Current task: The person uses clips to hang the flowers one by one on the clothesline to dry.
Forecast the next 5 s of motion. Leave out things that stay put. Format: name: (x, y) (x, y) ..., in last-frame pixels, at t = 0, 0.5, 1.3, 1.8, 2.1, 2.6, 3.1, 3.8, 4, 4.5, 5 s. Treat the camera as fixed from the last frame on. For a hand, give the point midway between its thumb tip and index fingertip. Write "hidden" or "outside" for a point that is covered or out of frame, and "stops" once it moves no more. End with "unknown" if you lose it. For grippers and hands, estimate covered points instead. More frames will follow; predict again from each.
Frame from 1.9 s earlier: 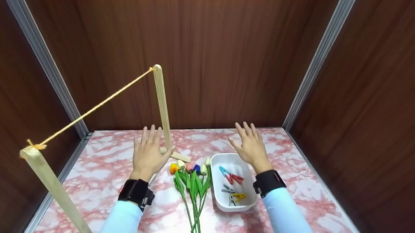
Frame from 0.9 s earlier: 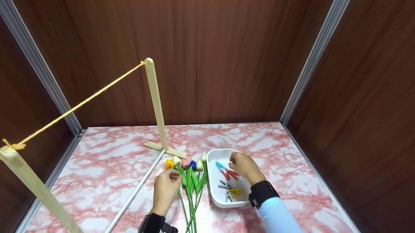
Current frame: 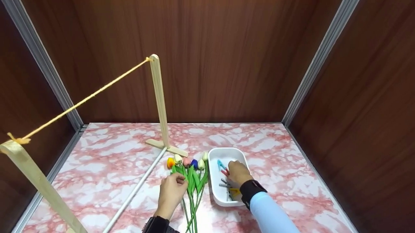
red clothespin: (225, 172) (227, 153) (204, 147) (200, 147) (198, 146) (196, 146) (191, 147) (180, 145) (180, 145) (178, 136) (172, 90)
white tulip with green stem: (203, 183) (203, 183) (203, 183) (203, 183) (203, 183) (203, 183) (203, 183) (203, 183) (203, 182) (196, 172) (200, 129)
left hand: (190, 178) (196, 168) (207, 143) (204, 141) (203, 140) (201, 139) (193, 133) (183, 133) (183, 133) (181, 122) (175, 73)
right hand: (233, 172) (232, 157) (208, 153) (205, 152) (202, 151) (201, 151) (193, 151) (200, 195) (200, 196) (194, 176) (198, 122)

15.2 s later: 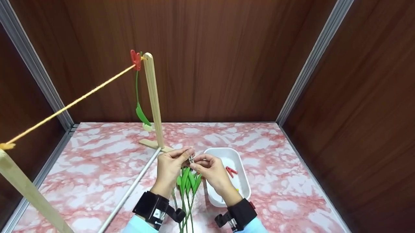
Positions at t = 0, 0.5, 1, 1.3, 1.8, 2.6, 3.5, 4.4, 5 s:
gray clothespin: (191, 159) (181, 156) (176, 158) (175, 157) (172, 155) (153, 86) (123, 61) (125, 62) (125, 67)
white tulip with green stem: (194, 190) (194, 190) (194, 190) (195, 183) (194, 171) (182, 133) (141, 106) (137, 102) (133, 102)
left hand: (195, 147) (186, 143) (179, 144) (177, 144) (174, 140) (154, 68) (124, 42) (125, 47) (124, 52)
right hand: (195, 161) (197, 163) (195, 197) (192, 195) (191, 173) (183, 121) (136, 97) (135, 92) (133, 93)

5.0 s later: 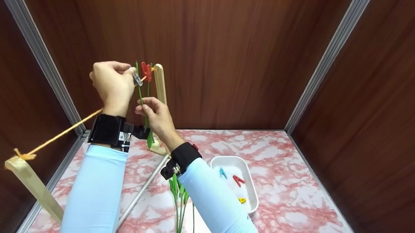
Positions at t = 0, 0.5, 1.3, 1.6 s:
left hand: (136, 64) (138, 70) (139, 72) unknown

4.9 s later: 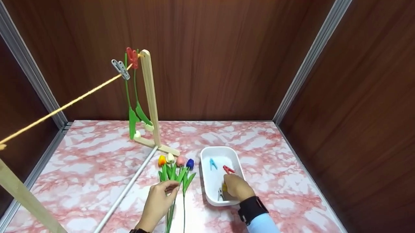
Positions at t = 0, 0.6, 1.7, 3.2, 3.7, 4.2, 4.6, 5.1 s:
yellow clothespin: hidden (221, 160) (187, 164) (181, 163) (178, 163) (178, 167) (174, 165) (167, 161)
left hand: (183, 183) (183, 178) (188, 158) (184, 156) (184, 157) (181, 155) (174, 151) (166, 147)

